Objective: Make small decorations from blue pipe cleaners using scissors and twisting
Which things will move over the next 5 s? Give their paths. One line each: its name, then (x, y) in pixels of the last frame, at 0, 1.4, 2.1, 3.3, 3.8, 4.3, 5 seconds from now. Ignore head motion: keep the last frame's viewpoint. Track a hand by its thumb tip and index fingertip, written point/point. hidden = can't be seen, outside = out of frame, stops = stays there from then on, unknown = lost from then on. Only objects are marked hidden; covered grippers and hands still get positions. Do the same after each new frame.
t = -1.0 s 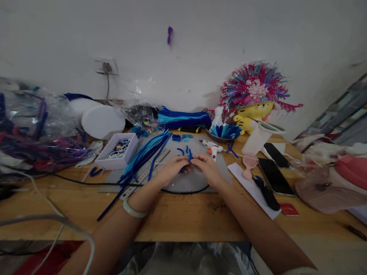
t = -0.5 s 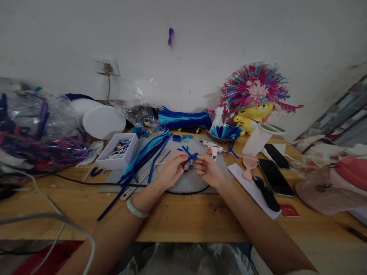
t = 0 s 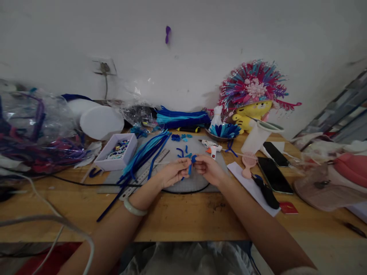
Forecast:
left hand: (193, 164)/(190, 165) (186, 163)/(186, 165) (188, 168)/(189, 168) (187, 160)/(190, 161) (188, 158)/(186, 154) (190, 159)/(190, 149) (187, 153)/(187, 166)
right hand: (195, 160)/(199, 161) (192, 160)/(192, 163) (192, 164)/(190, 165) (192, 162)/(190, 164) (196, 156)/(193, 157) (195, 159)/(190, 159) (191, 159)/(190, 165)

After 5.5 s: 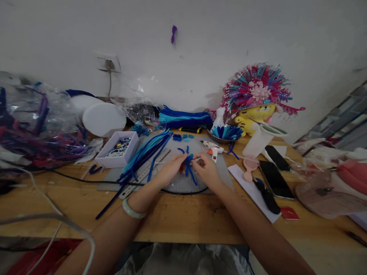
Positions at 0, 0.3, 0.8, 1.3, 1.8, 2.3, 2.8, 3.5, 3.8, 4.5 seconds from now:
left hand: (188, 155)/(188, 163) (192, 160)/(189, 156) (192, 160)/(190, 157) (190, 158)/(190, 159) (192, 161)/(189, 163) (188, 163)/(188, 163) (185, 161)/(186, 160) (193, 170)/(194, 169) (192, 170)/(193, 169) (191, 164)/(189, 166)
right hand: (192, 161)/(192, 160) (195, 158)/(196, 158) (194, 161)/(194, 163) (191, 162)/(189, 166) (194, 164)/(190, 161) (192, 164)/(189, 162) (192, 164)/(189, 163) (193, 159)/(199, 166) (192, 157)/(192, 159) (194, 163)/(191, 165)

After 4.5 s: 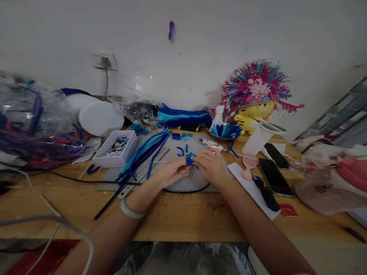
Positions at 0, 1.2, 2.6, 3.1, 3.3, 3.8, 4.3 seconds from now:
right hand: (194, 162)/(190, 163) (192, 157)/(190, 157) (191, 160)/(189, 160) (190, 162)/(186, 161) (192, 159)/(188, 155) (193, 160)/(192, 162) (194, 155)/(192, 152)

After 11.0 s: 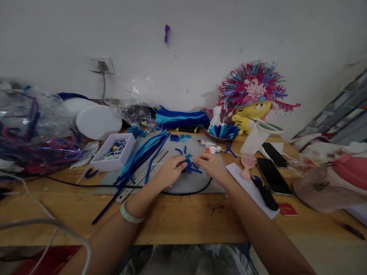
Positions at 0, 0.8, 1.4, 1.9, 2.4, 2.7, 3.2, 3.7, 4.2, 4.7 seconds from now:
left hand: (187, 164)/(183, 170) (189, 160)/(189, 166) (190, 162)/(190, 168) (192, 163)/(189, 167) (191, 161)/(191, 161) (191, 162)/(190, 159) (188, 163)/(188, 165) (188, 157)/(187, 161) (189, 161)/(189, 162) (187, 165)/(189, 164)
right hand: (193, 158)/(196, 165) (190, 166)/(195, 166) (189, 163)/(191, 169) (191, 160)/(194, 168) (195, 152)/(194, 159) (193, 156)/(193, 161) (193, 156)/(193, 160) (191, 158)/(192, 159) (190, 158)/(190, 160) (190, 161)/(190, 160)

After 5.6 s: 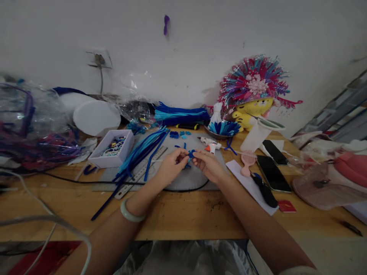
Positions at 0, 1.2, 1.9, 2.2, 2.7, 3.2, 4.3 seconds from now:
left hand: (189, 159)/(189, 156) (187, 156)/(186, 161) (189, 157)/(188, 157) (189, 157)/(189, 161) (190, 160)/(190, 161) (188, 156)/(186, 158) (186, 154)/(184, 161)
right hand: (193, 154)/(193, 154) (190, 158)/(189, 157) (190, 155)/(190, 156) (190, 155)/(191, 157) (191, 156)/(192, 160) (185, 159)/(190, 156) (190, 155)/(192, 158)

